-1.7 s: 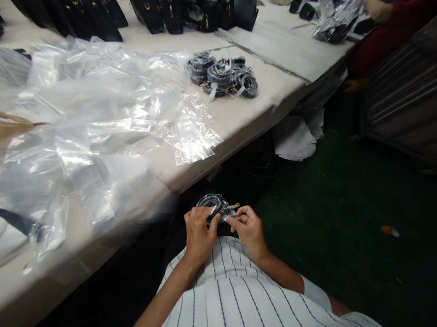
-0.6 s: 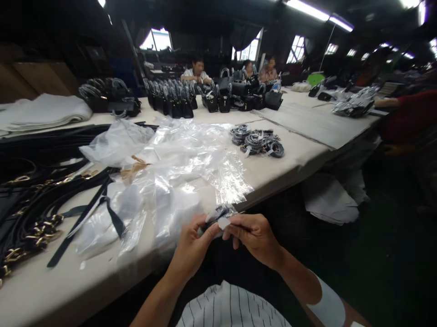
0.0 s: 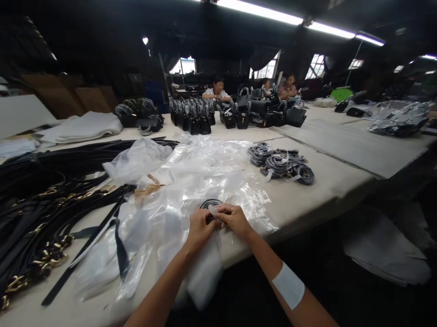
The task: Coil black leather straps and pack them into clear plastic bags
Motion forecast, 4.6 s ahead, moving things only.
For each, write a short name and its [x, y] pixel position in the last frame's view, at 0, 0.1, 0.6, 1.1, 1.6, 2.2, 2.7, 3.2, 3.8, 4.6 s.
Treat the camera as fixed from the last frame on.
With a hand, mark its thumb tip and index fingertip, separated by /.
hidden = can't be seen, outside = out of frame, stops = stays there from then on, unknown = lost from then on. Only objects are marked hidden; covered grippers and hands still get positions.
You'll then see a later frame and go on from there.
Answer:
coiled black strap in clear plastic bag: [212, 209] [211, 208] [214, 210] [213, 210] [213, 210] [213, 208] [212, 210] [214, 205] [211, 210] [227, 192]
left hand: [216, 219]/[219, 217] [216, 218]/[218, 216] [212, 207]/[214, 209] [211, 208]/[212, 210] [210, 208]/[211, 210] [212, 213]/[215, 212] [214, 211]/[210, 213] unknown
right hand: [214, 213]/[215, 214] [216, 213]/[216, 214] [216, 211]/[217, 213] [213, 209]/[217, 214] [213, 209]/[217, 215] [216, 211]/[215, 211] [216, 212]/[215, 211] [213, 208]/[214, 215] [218, 210]/[218, 217] [242, 184]/[225, 190]

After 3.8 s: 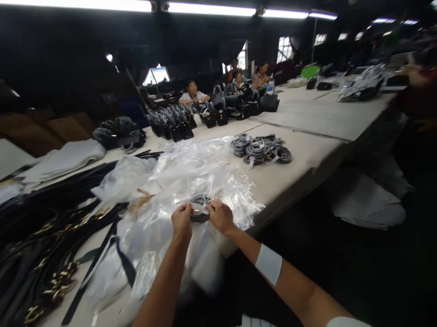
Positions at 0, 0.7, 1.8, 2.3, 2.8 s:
coiled black strap in clear plastic bag: [200, 208] [205, 188] hidden hidden hidden
left hand: [192, 203]/[192, 208] [203, 191]/[200, 191] [125, 278]/[129, 278] [20, 277]/[12, 281] [23, 271]/[34, 264]
right hand: [207, 207]/[208, 213] [215, 178]/[205, 187] unknown

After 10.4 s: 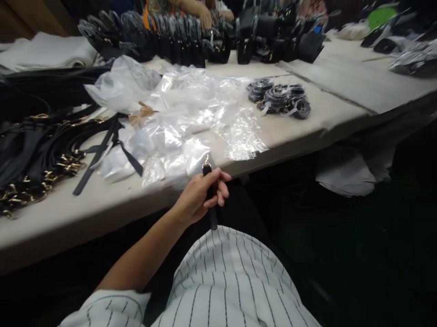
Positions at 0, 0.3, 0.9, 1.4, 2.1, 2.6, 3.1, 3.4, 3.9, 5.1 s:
short black strap with gold buckle: [211, 202] [189, 203] [169, 202] [169, 210] [218, 233] [210, 214] [200, 200] [221, 213] [226, 216] [267, 220]
long black leather strap: hidden [323, 220] [221, 202] [206, 210] [219, 206] [225, 199] [226, 214] [219, 208] [222, 205] [294, 211]
left hand: [219, 172]/[228, 182] [168, 152]/[173, 154] [139, 156]/[138, 156] [119, 163]/[124, 164] [219, 244]/[222, 221] [213, 219]/[214, 206] [201, 203]/[205, 193] [222, 218]/[225, 204] [228, 216]/[230, 215] [278, 220]/[280, 222]

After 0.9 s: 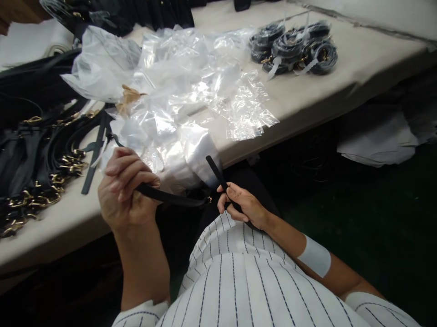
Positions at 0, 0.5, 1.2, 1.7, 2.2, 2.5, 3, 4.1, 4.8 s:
short black strap with gold buckle: [164, 196] [168, 204] [225, 221] [215, 201] [201, 189] [226, 200] [233, 202] [280, 204] [282, 194]
long black leather strap: [225, 188] [210, 197] [223, 193] [230, 184] [233, 199] [224, 194] [227, 191] [314, 193] [310, 192]
left hand: [116, 149]/[112, 149] [99, 159]/[102, 160] [226, 232]/[228, 208] [218, 206]/[219, 193] [202, 192]/[206, 180] [228, 205]/[230, 190] [234, 203]/[237, 200] [294, 203]/[296, 205] [293, 192]/[295, 187]
right hand: [227, 187]/[219, 192] [216, 204]/[217, 220] [227, 212]/[231, 222] [242, 187]/[235, 195] [245, 198]/[243, 203] [236, 194]/[231, 199] [231, 204]/[225, 191] [309, 194]/[307, 197] [317, 188]/[307, 190]

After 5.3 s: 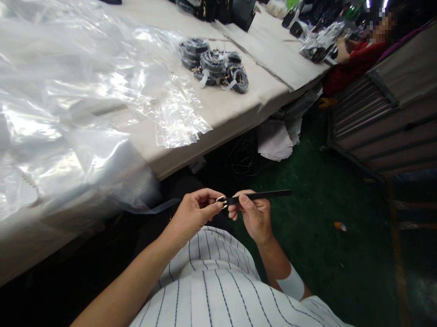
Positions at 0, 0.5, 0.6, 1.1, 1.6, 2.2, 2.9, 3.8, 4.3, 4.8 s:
short black strap with gold buckle: [214, 203] [208, 219] [208, 223] [205, 231] [198, 235] [197, 237] [195, 223] [143, 243] [111, 253] [138, 252]
long black leather strap: [246, 197] [243, 221] [244, 227] [234, 251] [221, 256] [222, 266] [181, 255] [191, 217] [178, 215] [154, 249]
left hand: [227, 202]/[225, 199] [221, 213]/[221, 212] [222, 217]/[221, 216] [215, 222]/[215, 223] [211, 226]/[210, 223] [209, 232]/[210, 226] [200, 222]/[205, 211] [143, 243]/[153, 238] [129, 248]/[130, 238] [139, 250]/[147, 235]
right hand: [241, 195]/[233, 200] [232, 220]/[224, 221] [232, 226]/[223, 226] [220, 242]/[211, 233] [210, 241]/[207, 242] [208, 250]/[205, 253] [213, 217]/[200, 202] [209, 215]/[201, 204] [210, 206]/[206, 198] [138, 269]/[134, 249]

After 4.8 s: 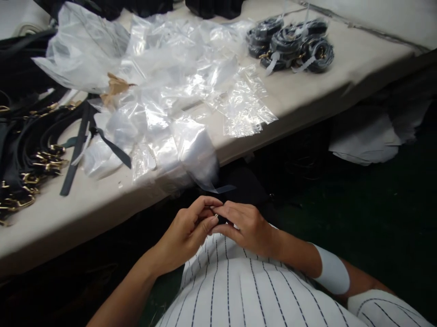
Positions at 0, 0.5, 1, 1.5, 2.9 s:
short black strap with gold buckle: [214, 218] [194, 231] [221, 222] [209, 214] [217, 218]
long black leather strap: [225, 220] [286, 222] [249, 218] [231, 212] [229, 218]
left hand: [216, 217]/[220, 207] [177, 226]/[182, 221] [215, 223]/[221, 208] [210, 216]/[213, 209] [214, 224]/[222, 213]
right hand: [215, 230]/[211, 214] [236, 244]/[237, 240] [221, 244]/[214, 217] [243, 208]/[232, 202] [235, 220]/[229, 217]

